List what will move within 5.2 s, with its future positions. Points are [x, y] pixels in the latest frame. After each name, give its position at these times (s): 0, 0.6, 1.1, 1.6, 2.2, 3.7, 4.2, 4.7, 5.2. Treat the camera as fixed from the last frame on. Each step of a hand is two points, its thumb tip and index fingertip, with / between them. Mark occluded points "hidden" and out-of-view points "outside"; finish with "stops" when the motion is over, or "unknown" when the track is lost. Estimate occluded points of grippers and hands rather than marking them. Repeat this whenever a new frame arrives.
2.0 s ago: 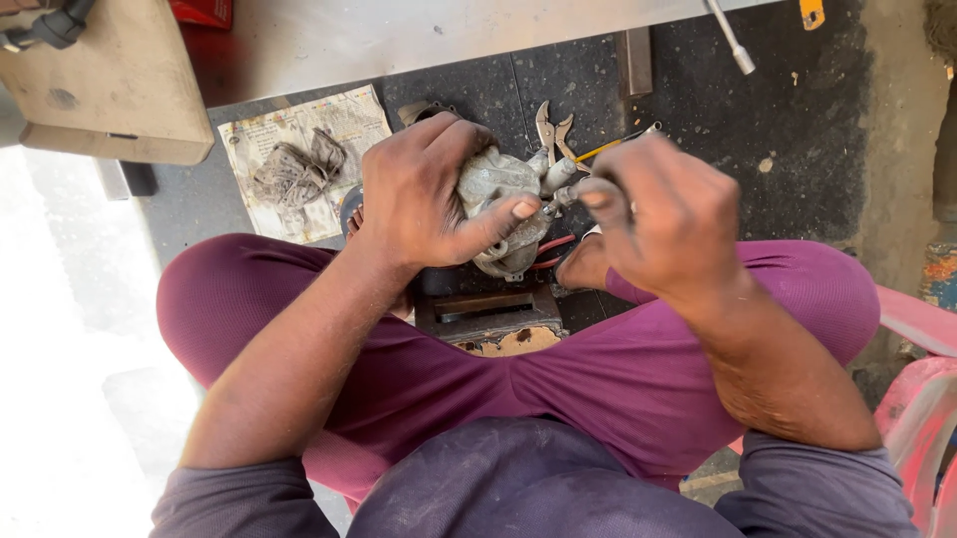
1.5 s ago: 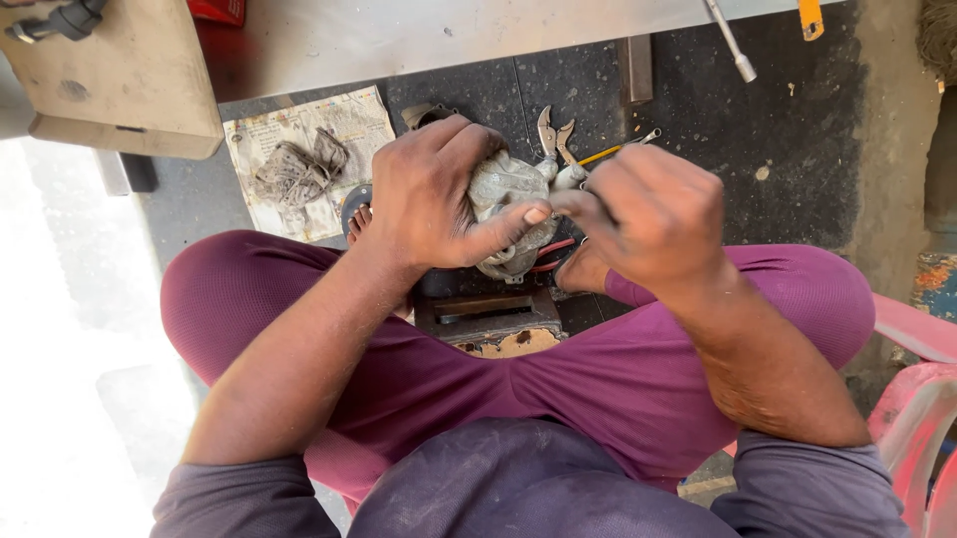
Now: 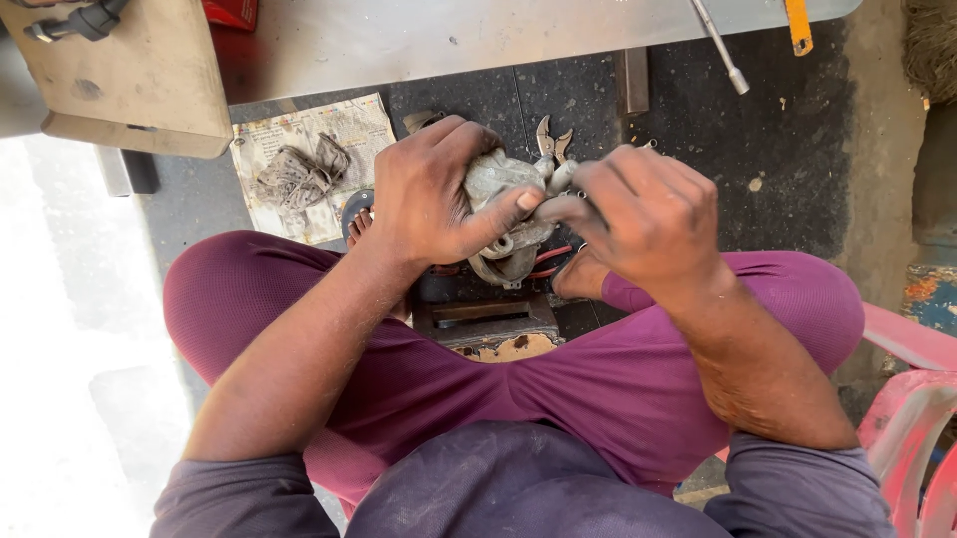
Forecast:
grey metal brake caliper: [511, 197] [510, 204] [512, 210] [520, 174] [495, 177] [454, 170] [453, 169] [459, 169] [465, 167]
left hand: [535, 200]/[490, 157] [541, 189]/[481, 172] [530, 142]/[497, 189] [476, 119]/[503, 120] [464, 115]/[474, 109] [457, 130]/[423, 100] [449, 122]/[420, 100] [457, 122]/[431, 97] [458, 113]/[441, 101]
right hand: [544, 209]/[586, 187] [543, 211]/[583, 190] [557, 253]/[565, 198] [549, 225]/[570, 195] [532, 237]/[555, 203] [502, 220]/[507, 186] [520, 208]/[518, 191] [513, 223]/[502, 202] [508, 224]/[511, 197]

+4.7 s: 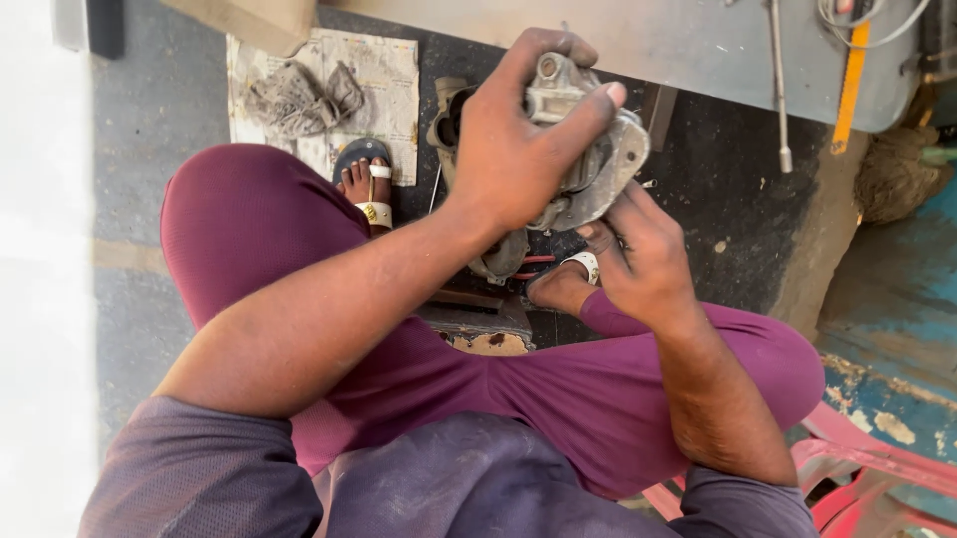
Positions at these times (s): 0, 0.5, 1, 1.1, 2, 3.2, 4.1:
grey metal brake caliper: [583, 146] [576, 146] [576, 148] [577, 151] [569, 158] [554, 160] [552, 157]
left hand: [612, 97]/[586, 59] [603, 88]/[579, 66] [589, 74]/[588, 56] [588, 80]/[590, 59] [564, 85]/[587, 119] [539, 78]/[571, 100] [534, 76]/[569, 95]
right hand: [586, 219]/[587, 195] [580, 218]/[600, 194] [582, 219]/[615, 204] [588, 225]/[624, 204] [597, 234]/[619, 219] [574, 242]/[610, 217] [579, 240]/[608, 222]

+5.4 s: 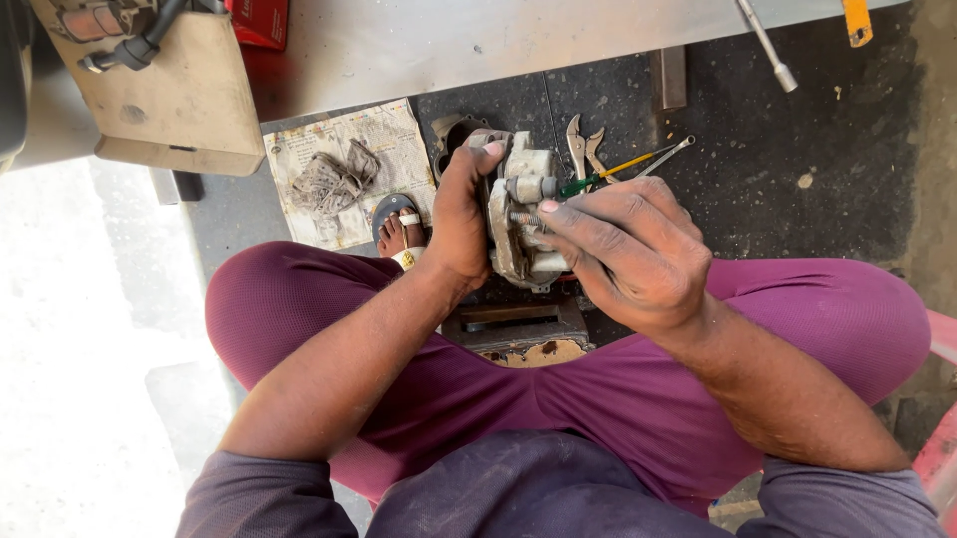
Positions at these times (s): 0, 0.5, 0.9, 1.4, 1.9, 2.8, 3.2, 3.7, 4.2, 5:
grey metal brake caliper: [520, 206] [522, 206] [523, 208] [522, 202] [519, 200] [520, 198] [520, 198] [525, 198] [522, 192] [521, 182]
steel bolt: [528, 218] [537, 213] [538, 222] [545, 224] [551, 223] [548, 232] [551, 232] [554, 238] [558, 228] [568, 207]
left hand: [488, 148]/[520, 152] [485, 151]/[502, 158] [485, 156]/[500, 159] [486, 158]/[497, 150] [484, 160]/[488, 142] [489, 164]/[493, 142] [490, 168]/[493, 141] [494, 173]/[494, 141] [494, 170]/[488, 136] [496, 159]/[494, 126]
right hand: [548, 231]/[549, 208] [549, 222]/[570, 201] [556, 210]/[571, 212] [577, 206]/[574, 237] [575, 203]/[563, 218] [570, 214]/[562, 252] [571, 222]/[566, 255] [567, 224]/[573, 241] [581, 214]/[568, 243] [566, 196]/[564, 226]

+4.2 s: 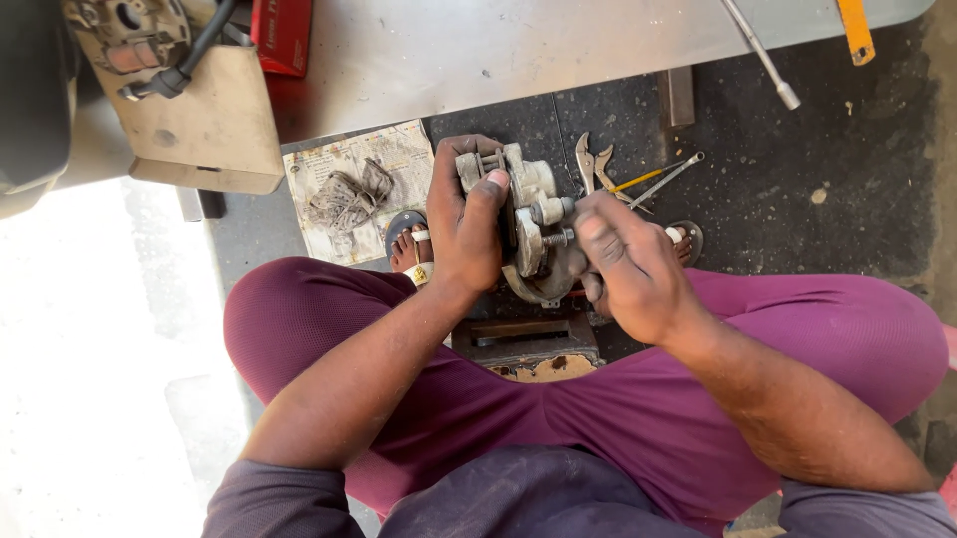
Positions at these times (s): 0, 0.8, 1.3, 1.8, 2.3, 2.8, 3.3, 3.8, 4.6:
grey metal brake caliper: [522, 203] [522, 193] [531, 189] [527, 184] [531, 176] [527, 176] stops
steel bolt: [558, 238] [566, 217] [572, 203] [574, 203] [577, 205] [579, 207] [576, 214] [577, 219] [574, 207]
left hand: [495, 182]/[489, 149] [496, 171]/[495, 140] [526, 212]/[515, 133] [529, 212]/[510, 127] [526, 216]/[506, 131] [528, 209]/[502, 126] [527, 217]/[506, 134] [526, 217]/[507, 135] [519, 211]/[502, 132]
right hand: [579, 223]/[568, 252] [565, 206]/[564, 236] [594, 190]/[581, 221] [589, 198]/[577, 211] [594, 201]/[584, 219] [598, 192]/[579, 199] [594, 201]/[580, 222] [596, 209]/[584, 216] [595, 206]/[598, 194]

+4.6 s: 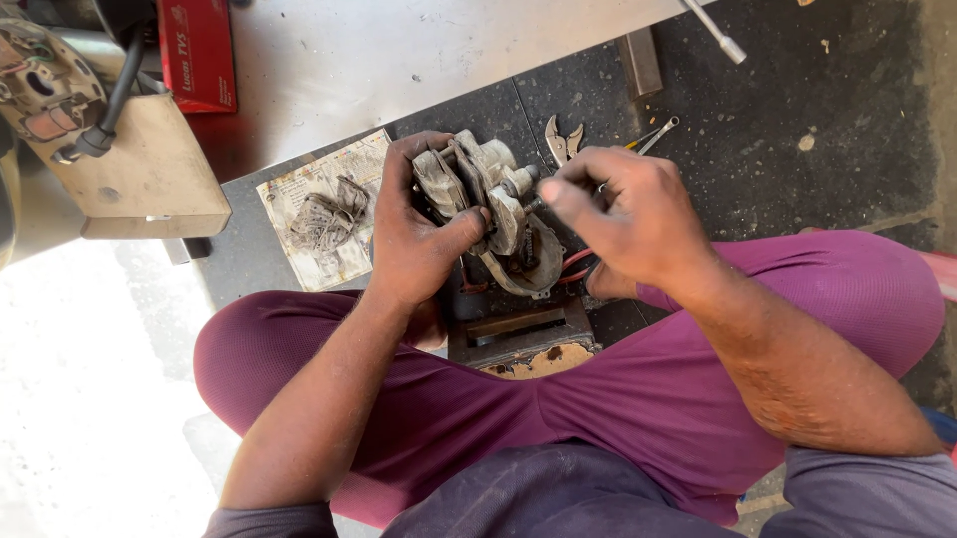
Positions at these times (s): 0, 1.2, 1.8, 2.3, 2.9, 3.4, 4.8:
grey metal brake caliper: [477, 187] [471, 187] [474, 191] [472, 188] [470, 187] [420, 166] [448, 155]
left hand: [478, 218]/[447, 142] [470, 216]/[439, 144] [472, 221]/[442, 146] [471, 220]/[441, 143] [465, 214]/[438, 143] [392, 181]/[373, 124] [440, 153]/[416, 120]
right hand: [553, 200]/[558, 186] [543, 196]/[549, 188] [549, 191]/[549, 202] [552, 196]/[551, 184] [551, 202]/[548, 194] [579, 200]/[574, 184] [571, 147]/[571, 136]

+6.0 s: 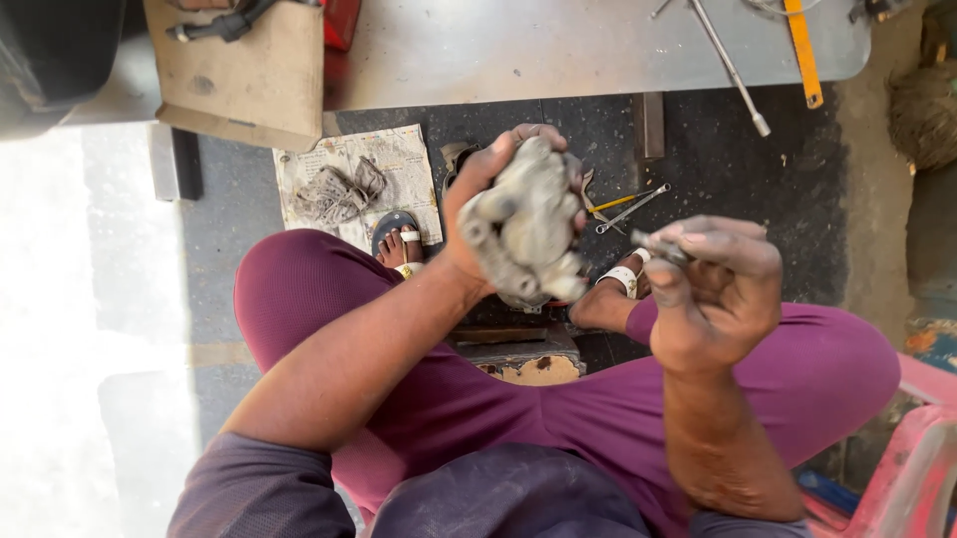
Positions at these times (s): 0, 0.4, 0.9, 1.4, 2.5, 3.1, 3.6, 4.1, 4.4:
grey metal brake caliper: [526, 221] [527, 247] [536, 251] [549, 252] [533, 210] [558, 194] [560, 187] [551, 190] [552, 191]
steel bolt: [659, 248] [636, 243] [609, 289] [590, 285] hidden hidden [578, 201] [575, 205] [595, 218]
left hand: [500, 136]/[562, 150] [525, 171]/[570, 196] [525, 167]/[579, 213] [551, 175]/[597, 214] [497, 120]/[542, 150] [586, 183]/[524, 139] [528, 143]/[560, 161] [520, 148]/[540, 152] [520, 138]/[548, 154]
right hand: [655, 271]/[701, 242] [646, 260]/[677, 235] [623, 298]/[647, 276] [601, 304]/[616, 279] [578, 246]/[580, 194] [586, 213]/[591, 185] [574, 229]/[598, 181] [569, 219]/[588, 199] [597, 220]/[610, 206]

